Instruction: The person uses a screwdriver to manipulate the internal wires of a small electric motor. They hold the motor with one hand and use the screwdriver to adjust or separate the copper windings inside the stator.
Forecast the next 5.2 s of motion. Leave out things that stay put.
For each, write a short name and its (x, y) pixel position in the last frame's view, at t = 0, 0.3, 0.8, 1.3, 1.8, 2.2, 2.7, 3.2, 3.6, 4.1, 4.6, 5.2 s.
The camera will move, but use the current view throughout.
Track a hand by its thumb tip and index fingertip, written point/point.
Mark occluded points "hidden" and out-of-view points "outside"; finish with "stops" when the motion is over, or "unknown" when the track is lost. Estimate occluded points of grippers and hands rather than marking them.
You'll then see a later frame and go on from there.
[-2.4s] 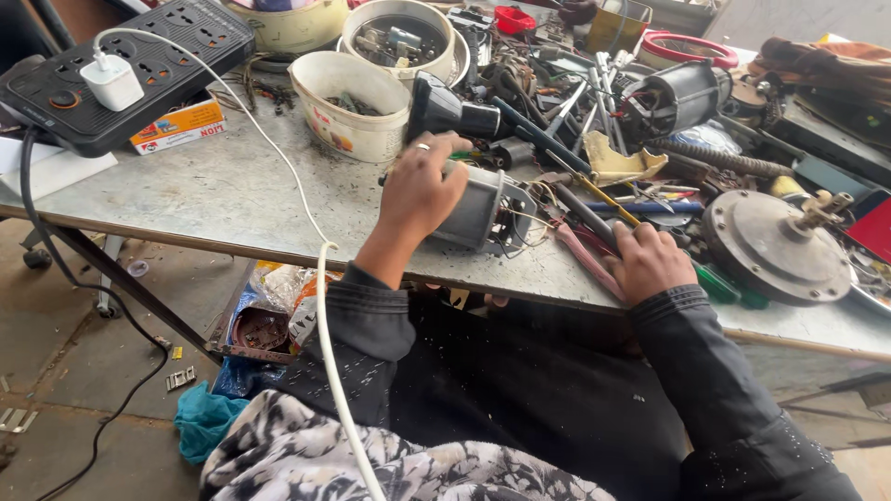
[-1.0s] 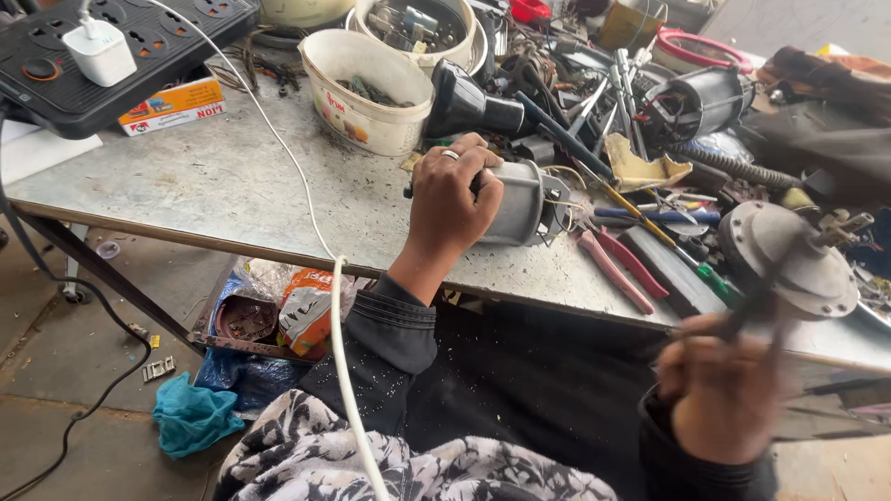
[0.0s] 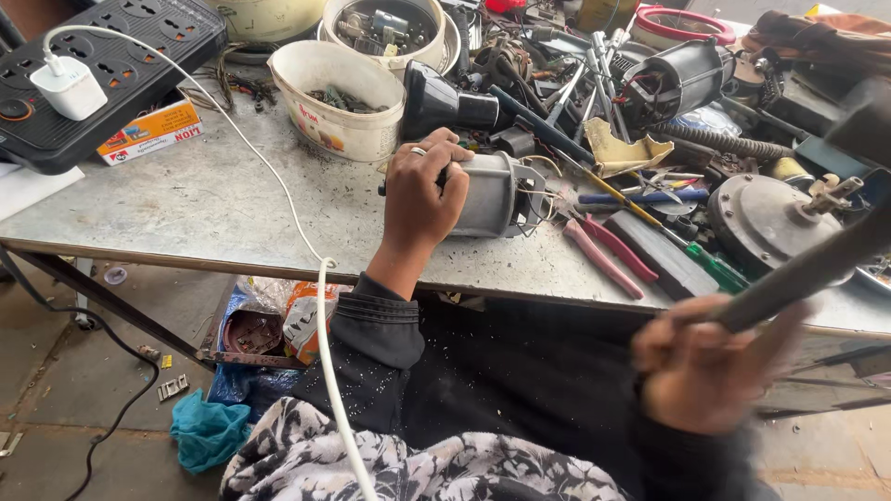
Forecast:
small grey electric motor with loose wires: (484, 195) (485, 193) (486, 231) (478, 226) (469, 224) (462, 221) (464, 219) (472, 220) (464, 221) (455, 220) stops
hammer with dark metal handle: (814, 264) (601, 235) (661, 198) (684, 207) (673, 205) stops
long screwdriver with yellow shaft and green handle: (651, 221) (651, 221) (651, 221) (666, 226) (665, 229) (755, 272) (709, 236) (601, 255) (608, 265) (620, 275) (593, 287) (581, 314)
left hand: (453, 166)/(464, 155) (453, 165)/(467, 155) (491, 172)/(489, 169) (516, 175)/(490, 168) (509, 169)/(484, 164) (504, 167)/(476, 161) (504, 160)/(484, 147) (501, 163)/(497, 148) (489, 173)/(488, 169) (478, 181)/(476, 176) (472, 176)/(473, 173) (475, 156)/(475, 119)
right hand: (678, 321)/(711, 280) (612, 318)/(628, 258) (681, 231)/(684, 209) (731, 281)/(762, 273) (723, 279)/(755, 261) (834, 339)/(861, 320) (792, 354)/(821, 322) (671, 349)/(672, 316) (693, 350)/(680, 320) (708, 359)/(694, 327) (669, 397)/(655, 347) (621, 408)/(624, 383)

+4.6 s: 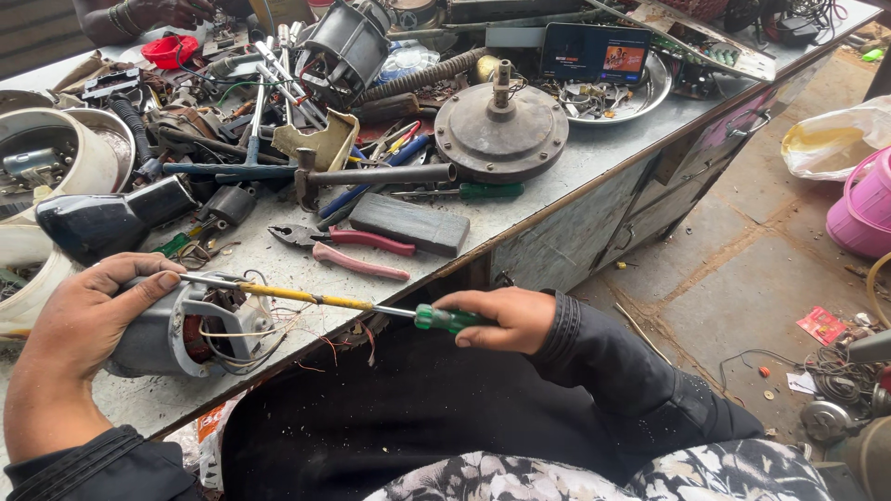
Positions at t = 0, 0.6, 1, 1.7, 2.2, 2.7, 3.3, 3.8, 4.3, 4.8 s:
small grey electric motor with loose wires: (187, 327) (178, 327) (178, 326) (184, 321) (196, 322) (195, 317) (207, 312) (220, 306) (226, 301) (227, 300)
long screwdriver with yellow shaft and green handle: (341, 302) (356, 327) (343, 361) (336, 361) (346, 344) (350, 337) (361, 317) (375, 339) (368, 360) (360, 357)
left hand: (169, 279)/(177, 272) (148, 264)/(126, 227) (140, 258)/(111, 234) (172, 254)/(140, 274) (171, 262)/(150, 273) (169, 252)/(149, 262) (194, 245)/(179, 249) (189, 243)/(176, 250) (197, 240)/(183, 242) (196, 240)/(184, 245)
right hand: (461, 344)/(435, 307) (436, 379)/(432, 354) (443, 392)/(427, 359) (444, 403)/(410, 358) (450, 381)/(417, 358) (454, 392)/(420, 353) (457, 390)/(429, 344) (477, 384)/(439, 352) (467, 391)/(425, 373) (456, 393)/(420, 372)

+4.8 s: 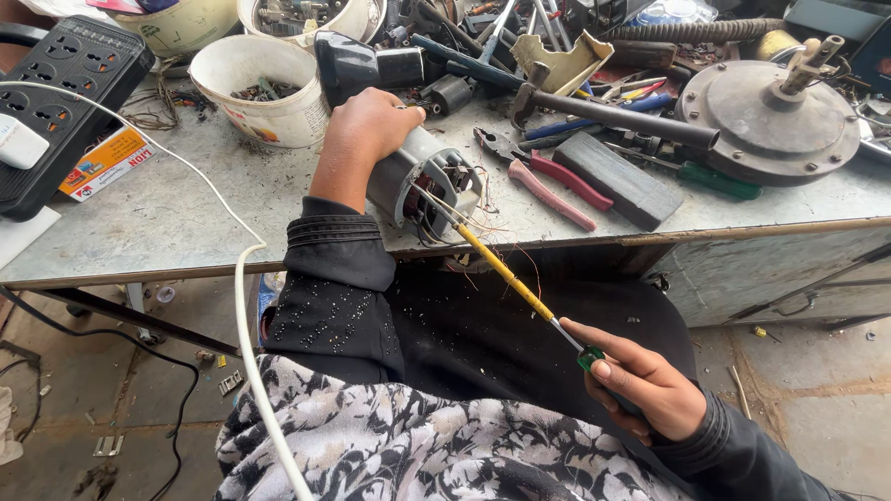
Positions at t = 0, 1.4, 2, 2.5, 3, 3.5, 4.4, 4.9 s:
small grey electric motor with loose wires: (418, 180) (421, 181) (427, 178) (421, 178) (412, 178) (397, 148) (376, 164) (389, 171)
long screwdriver with yellow shaft and green handle: (517, 284) (547, 256) (554, 251) (535, 257) (594, 273) (579, 262) (462, 263) (512, 237)
left hand: (422, 114)/(404, 115) (400, 113)/(398, 113) (400, 109)/(396, 120) (405, 106)/(399, 110) (394, 104)/(387, 108) (357, 113)/(369, 95) (384, 102)/(378, 104) (377, 99)/(371, 101)
right hand: (602, 362)/(566, 326) (635, 331)/(611, 289) (676, 338)/(626, 293) (622, 345)/(599, 290) (670, 377)/(648, 318) (645, 366)/(628, 308) (567, 375)/(557, 309) (581, 346)/(573, 286)

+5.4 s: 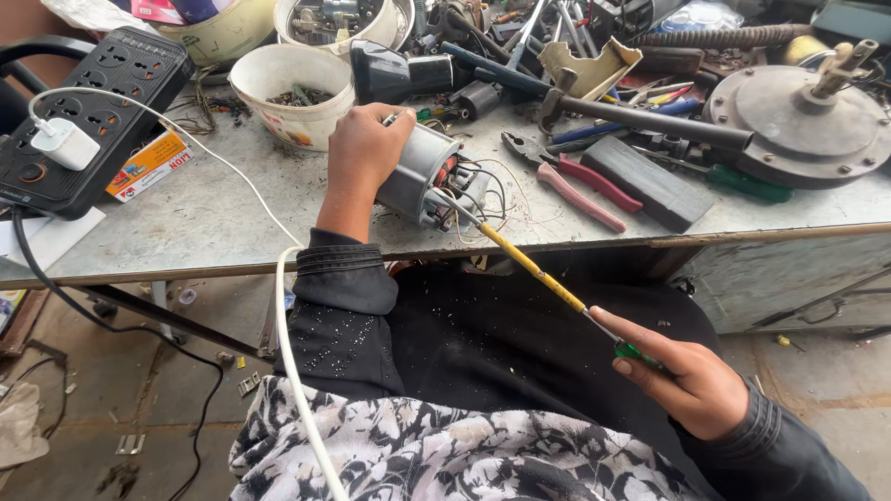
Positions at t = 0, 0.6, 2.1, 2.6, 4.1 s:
long screwdriver with yellow shaft and green handle: (543, 277) (551, 259) (567, 241) (568, 232) (585, 217)
right hand: (614, 368)/(595, 301) (627, 341)/(604, 273) (682, 325)/(630, 278) (701, 328)/(655, 258) (713, 311)/(722, 255)

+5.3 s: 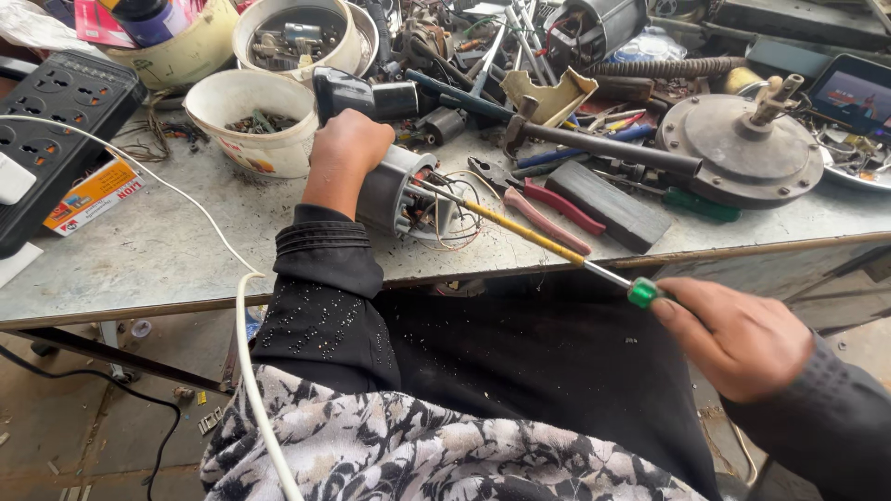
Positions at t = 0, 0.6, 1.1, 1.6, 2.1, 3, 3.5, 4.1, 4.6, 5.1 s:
long screwdriver with yellow shaft and green handle: (543, 242) (555, 241) (562, 243) (563, 244) (561, 251) (563, 246) (550, 254) stops
right hand: (651, 316)/(654, 282) (673, 326)/(671, 275) (686, 327)/(684, 278) (681, 328)/(686, 279) (666, 339)/(674, 290) (675, 329)/(672, 288) (666, 334)/(662, 294) (662, 354)/(661, 299) (663, 342)/(663, 300) (670, 329)/(664, 298)

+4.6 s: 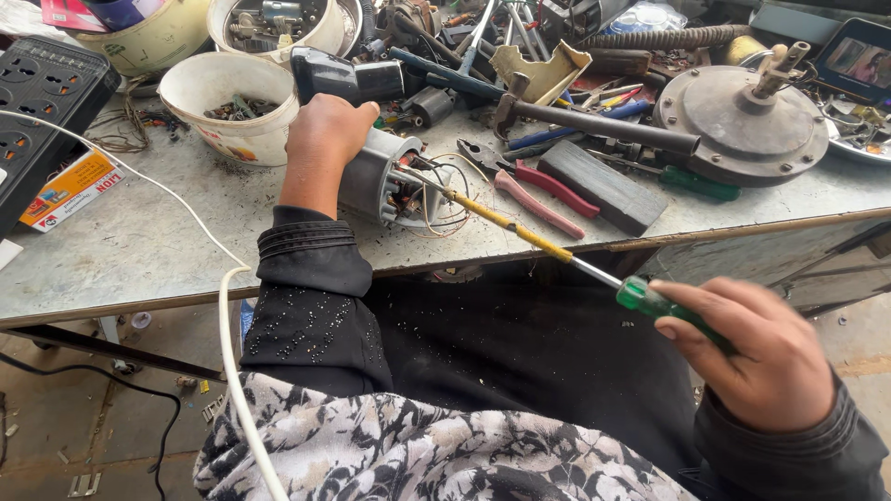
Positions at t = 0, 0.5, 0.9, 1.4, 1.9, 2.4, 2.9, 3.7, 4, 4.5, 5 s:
long screwdriver with yellow shaft and green handle: (543, 244) (544, 241) (537, 238) (538, 242) (540, 237) (590, 232) (602, 237) (612, 232) (615, 231) (613, 231) (625, 228)
left hand: (373, 107)/(356, 123) (374, 107)/(358, 122) (367, 90)/(360, 98) (396, 164)/(404, 144) (396, 164)/(407, 151) (400, 161)/(400, 158) (402, 163)/(403, 154) (398, 160)/(399, 152) (391, 160)/(401, 159) (398, 155)/(408, 150) (399, 156)/(409, 153)
right hand: (662, 330)/(662, 286) (669, 316)/(664, 284) (646, 322)/(653, 284) (643, 336)/(646, 280) (644, 319)/(652, 263) (735, 310)/(740, 259) (743, 314)/(751, 263) (750, 312)/(765, 262) (754, 309)/(769, 259) (760, 314)/(773, 266) (759, 305)/(774, 256)

